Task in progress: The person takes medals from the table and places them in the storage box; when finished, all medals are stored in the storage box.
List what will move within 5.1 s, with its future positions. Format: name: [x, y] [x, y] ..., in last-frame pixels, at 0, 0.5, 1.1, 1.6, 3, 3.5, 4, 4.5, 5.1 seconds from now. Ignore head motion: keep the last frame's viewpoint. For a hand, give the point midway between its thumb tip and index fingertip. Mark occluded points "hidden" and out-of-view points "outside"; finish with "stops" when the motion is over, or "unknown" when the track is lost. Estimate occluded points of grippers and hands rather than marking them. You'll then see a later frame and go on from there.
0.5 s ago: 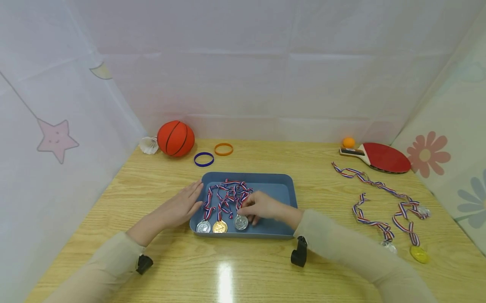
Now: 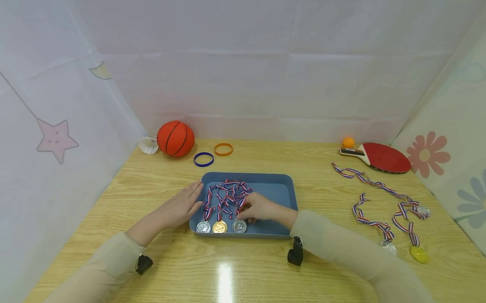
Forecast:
silver medal with striped ribbon: [389, 248] [389, 248] [389, 248] [389, 248] [389, 248] [389, 248] [388, 249] [387, 240] [390, 235]
right hand: [232, 219] [231, 220] [230, 221] [233, 216] [338, 194] [371, 221] [383, 246] [379, 240] [380, 238]

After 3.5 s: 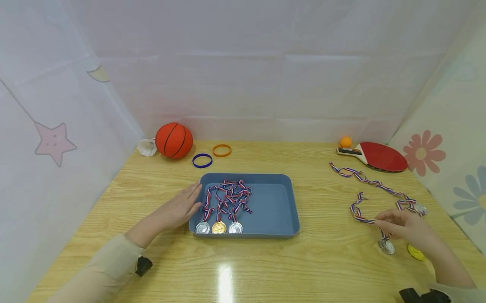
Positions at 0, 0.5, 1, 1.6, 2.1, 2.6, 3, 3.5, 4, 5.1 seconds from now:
silver medal with striped ribbon: [387, 247] [386, 247] [384, 238] [388, 233] [387, 224] [388, 207] [385, 203] [384, 189] [357, 180] [276, 178]
right hand: [369, 220] [381, 244] [377, 238] [378, 236] [377, 221] [377, 202] [369, 193] [364, 178] [343, 170] [266, 170]

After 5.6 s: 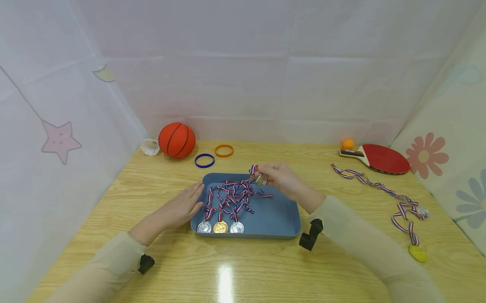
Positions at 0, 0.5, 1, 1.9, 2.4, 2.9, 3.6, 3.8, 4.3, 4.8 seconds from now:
silver medal with striped ribbon: [262, 179] [262, 201] [256, 225] [253, 227] stops
right hand: [250, 173] [248, 194] [249, 217] [244, 217] [246, 217] [267, 202] [354, 187] [375, 187] [419, 194] [418, 208]

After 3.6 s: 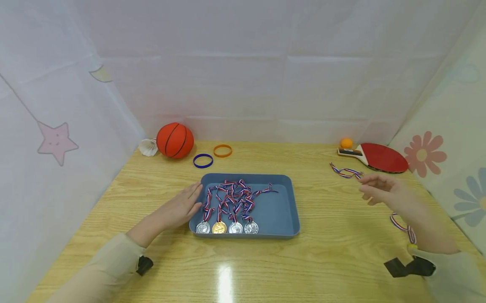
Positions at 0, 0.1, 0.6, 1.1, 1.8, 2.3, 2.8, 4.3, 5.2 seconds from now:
silver medal with striped ribbon: [421, 211] [421, 211] [421, 211] [421, 211] [419, 209] hidden hidden [391, 151] hidden
right hand: [353, 187] [373, 186] [417, 193] [417, 207] [412, 207] unknown

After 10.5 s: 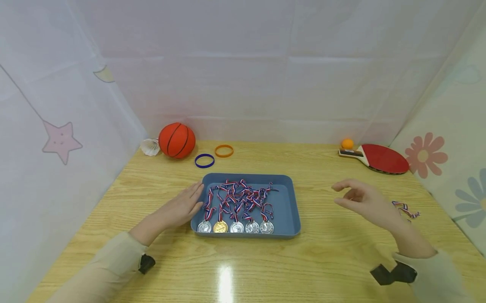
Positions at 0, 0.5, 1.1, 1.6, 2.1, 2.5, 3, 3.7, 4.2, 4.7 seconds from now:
gold medal with striped ribbon: [417, 252] [417, 252] [417, 252] [419, 250] [411, 225] [411, 201] [407, 179] [377, 169] [345, 180] [307, 194]
right hand: [328, 195] [391, 210] [405, 243] [406, 243] [407, 221] [405, 193] [400, 169] [373, 158] [336, 167] [297, 183]

